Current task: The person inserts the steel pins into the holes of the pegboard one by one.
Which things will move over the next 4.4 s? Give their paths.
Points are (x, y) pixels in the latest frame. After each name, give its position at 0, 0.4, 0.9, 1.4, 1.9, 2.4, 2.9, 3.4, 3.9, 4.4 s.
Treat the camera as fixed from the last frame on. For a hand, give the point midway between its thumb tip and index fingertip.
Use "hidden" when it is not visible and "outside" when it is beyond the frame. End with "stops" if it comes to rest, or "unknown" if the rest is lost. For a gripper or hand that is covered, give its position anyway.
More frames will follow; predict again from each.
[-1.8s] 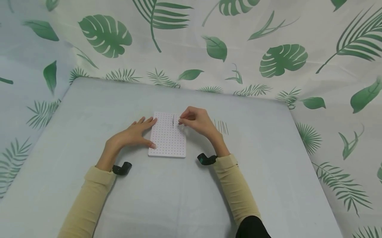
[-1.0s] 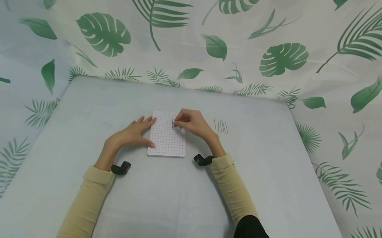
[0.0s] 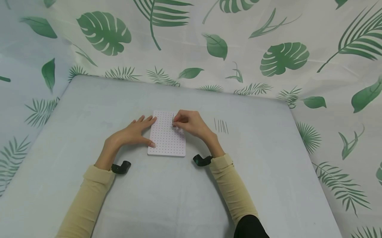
right hand: (180, 124) (179, 125) (180, 126) (188, 123) (202, 117) (212, 117) (221, 117) (223, 122) stops

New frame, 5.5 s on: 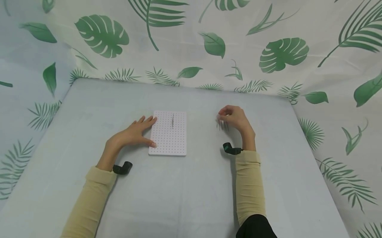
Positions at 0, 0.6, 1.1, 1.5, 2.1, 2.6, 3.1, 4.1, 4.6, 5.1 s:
thin steel pin: (218, 118) (217, 115) (215, 115) (215, 114) (214, 113) (211, 113) (207, 112) (202, 113) (197, 114) (192, 115)
right hand: (226, 115) (223, 114) (221, 114) (221, 114) (220, 114) (217, 113) (213, 113) (207, 113) (203, 114) (198, 115)

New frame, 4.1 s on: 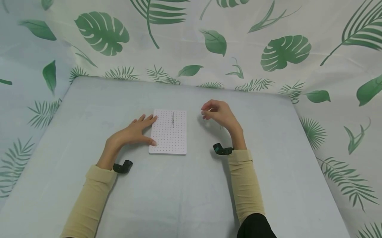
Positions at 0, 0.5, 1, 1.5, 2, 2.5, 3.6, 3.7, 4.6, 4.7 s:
thin steel pin: (202, 112) (197, 112) (192, 113) (187, 114) (180, 119) (176, 122) (173, 124) stops
right hand: (208, 112) (204, 113) (199, 113) (194, 114) (189, 118) (183, 122) (180, 126) stops

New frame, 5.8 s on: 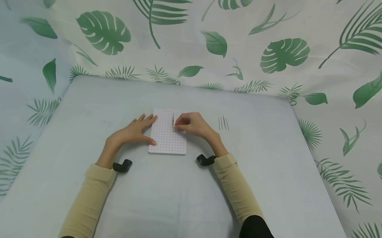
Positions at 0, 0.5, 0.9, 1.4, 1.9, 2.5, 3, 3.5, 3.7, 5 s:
thin steel pin: (219, 124) (219, 124) (219, 124) (219, 124) (219, 124) (220, 121) (220, 122) (221, 120) (221, 120) (208, 115)
right hand: (183, 127) (195, 124) (209, 123) (224, 121) (229, 122) (226, 122) (226, 123) (228, 120) (229, 119) (215, 114)

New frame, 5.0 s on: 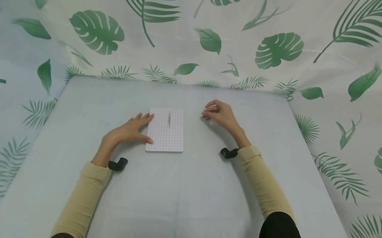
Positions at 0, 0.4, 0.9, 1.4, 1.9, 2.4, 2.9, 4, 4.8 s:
thin steel pin: (204, 112) (195, 111) (187, 109) (179, 109) (174, 110) (172, 112) stops
right hand: (211, 111) (204, 109) (195, 108) (187, 107) (181, 109) (180, 110) (180, 113) (210, 112) (224, 116)

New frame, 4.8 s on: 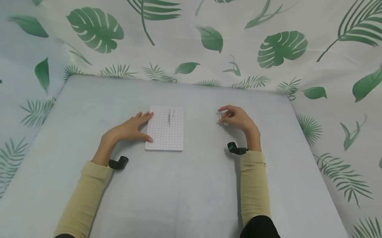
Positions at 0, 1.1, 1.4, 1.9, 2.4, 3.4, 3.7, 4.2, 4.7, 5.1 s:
thin steel pin: (220, 119) (220, 119) (221, 118) (223, 115) (222, 111) (211, 110) (208, 110) (200, 110) (187, 108) (181, 110)
right hand: (225, 116) (226, 120) (227, 119) (231, 113) (228, 109) (218, 107) (214, 108) (206, 108) (196, 105) (190, 107)

